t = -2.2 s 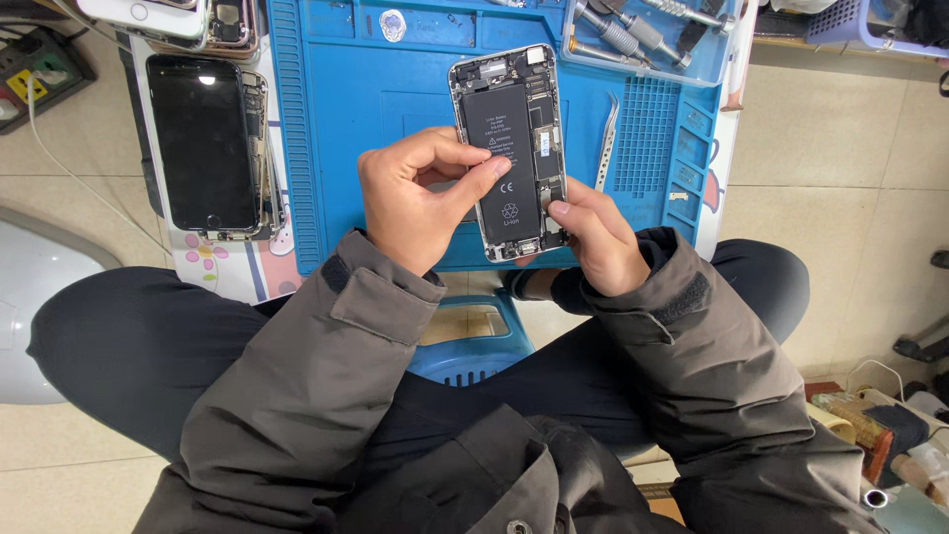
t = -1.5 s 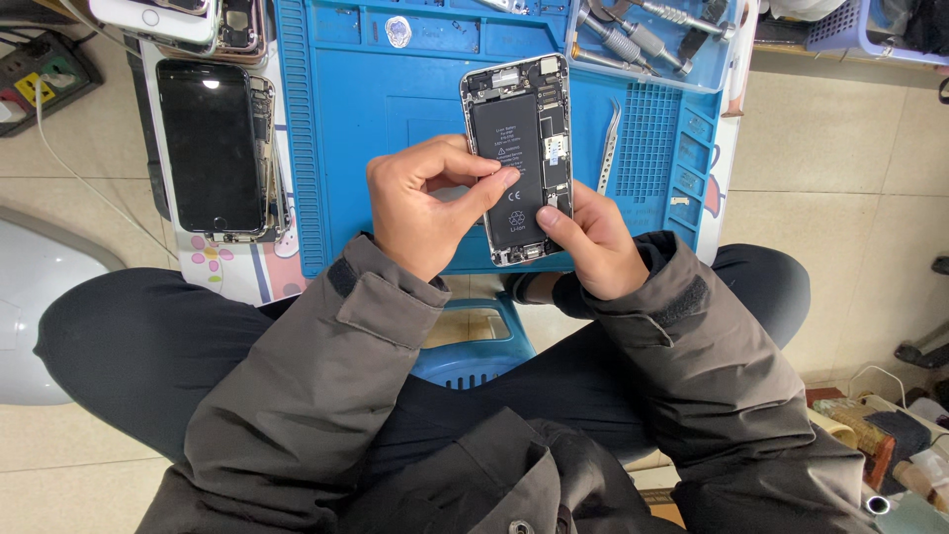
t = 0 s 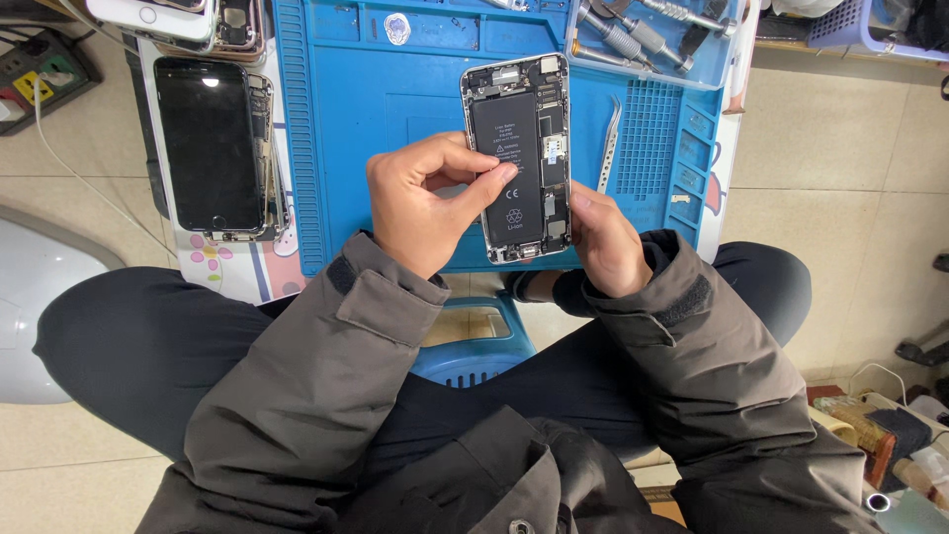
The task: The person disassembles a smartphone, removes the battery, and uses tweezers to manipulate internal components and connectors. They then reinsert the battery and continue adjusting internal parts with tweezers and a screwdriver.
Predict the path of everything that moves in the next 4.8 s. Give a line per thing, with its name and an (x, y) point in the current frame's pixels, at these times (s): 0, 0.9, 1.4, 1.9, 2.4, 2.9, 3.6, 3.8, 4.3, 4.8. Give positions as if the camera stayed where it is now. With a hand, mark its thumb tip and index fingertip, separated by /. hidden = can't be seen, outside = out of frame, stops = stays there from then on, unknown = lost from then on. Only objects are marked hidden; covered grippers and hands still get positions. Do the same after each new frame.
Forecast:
left hand: (505, 172)/(495, 161) (505, 168)/(494, 159) (504, 164)/(487, 150) (507, 166)/(490, 152) (444, 118)/(428, 132) (467, 133)/(447, 147) (477, 151)/(463, 147) stops
right hand: (568, 201)/(521, 194) (555, 209)/(522, 207) (536, 243)/(529, 224) (527, 226)/(527, 209) (532, 229)/(522, 180) (529, 234)/(522, 190) (525, 243)/(517, 180) stops

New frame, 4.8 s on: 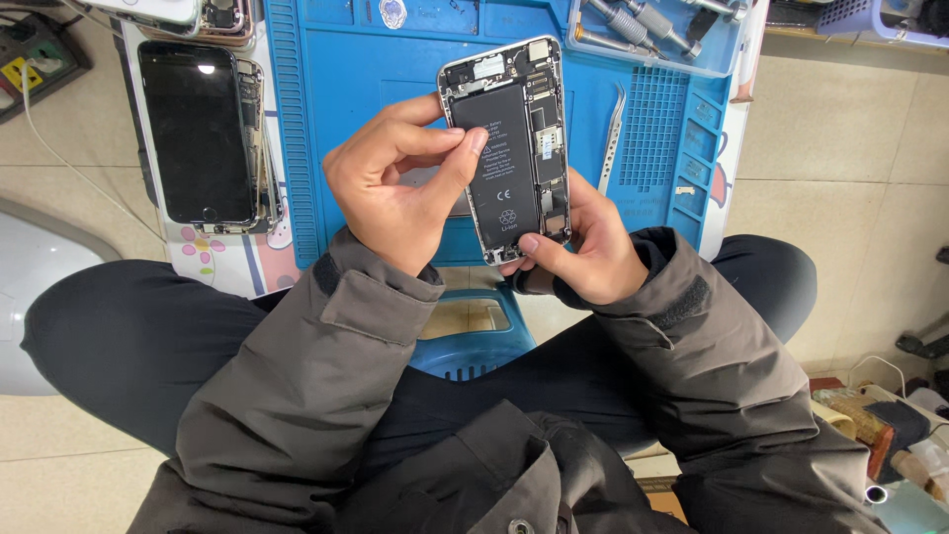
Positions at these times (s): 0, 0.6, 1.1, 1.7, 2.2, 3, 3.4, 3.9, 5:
opened smartphone body with black battery: (507, 150) (506, 150) (505, 151) (510, 157) (517, 166) (521, 173) (521, 174) (522, 175) (514, 183)
left hand: (477, 139)/(459, 140) (476, 137)/(459, 136) (475, 137)/(457, 138) (483, 142)/(463, 145) (490, 149)/(475, 152) stops
right hand: (521, 238)/(518, 177) (521, 238)/(516, 175) (544, 218)/(514, 194) (543, 215)/(516, 184) (533, 222)/(516, 195) (524, 230)/(514, 195) (525, 232)/(512, 194) (524, 232)/(512, 196) (514, 241)/(498, 227)

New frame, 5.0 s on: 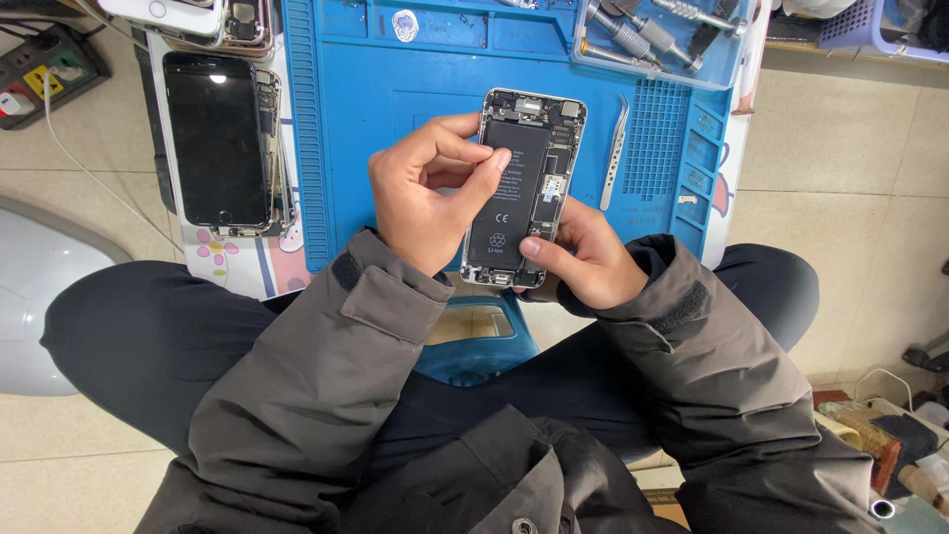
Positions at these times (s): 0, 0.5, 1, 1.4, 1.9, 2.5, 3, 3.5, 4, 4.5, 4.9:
opened smartphone body with black battery: (522, 188) (518, 185) (385, 103) (293, 87) (329, 89) (503, 230) (502, 223) (491, 225) stops
phone screen assembly with silver backplate: hidden hidden (497, 187) (451, 150) (470, 101) (479, 94) stops
silver precision screwdriver: (661, 40) (661, 40) (661, 40) (661, 40) (661, 40) (661, 40) (661, 40) (661, 40) (705, 16) (647, 106) (640, 136)
left hand: (501, 155)/(489, 155) (497, 154)/(484, 151) (334, 72)/(313, 70) (210, 34)/(186, 41) (276, 45)/(248, 51) (506, 198)/(503, 184) (493, 187)/(497, 188) (483, 190)/(486, 196) (506, 174)/(511, 165) stops
right hand: (521, 245)/(505, 231) (549, 213)/(511, 205) (470, 227)/(477, 144) (465, 193)/(465, 106) (494, 147)/(504, 65) (640, 135)/(628, 124) (652, 125)/(645, 120) (685, 39)/(695, 22) (711, 19)/(725, 8) (631, 99)/(639, 103) (600, 134)/(591, 129)

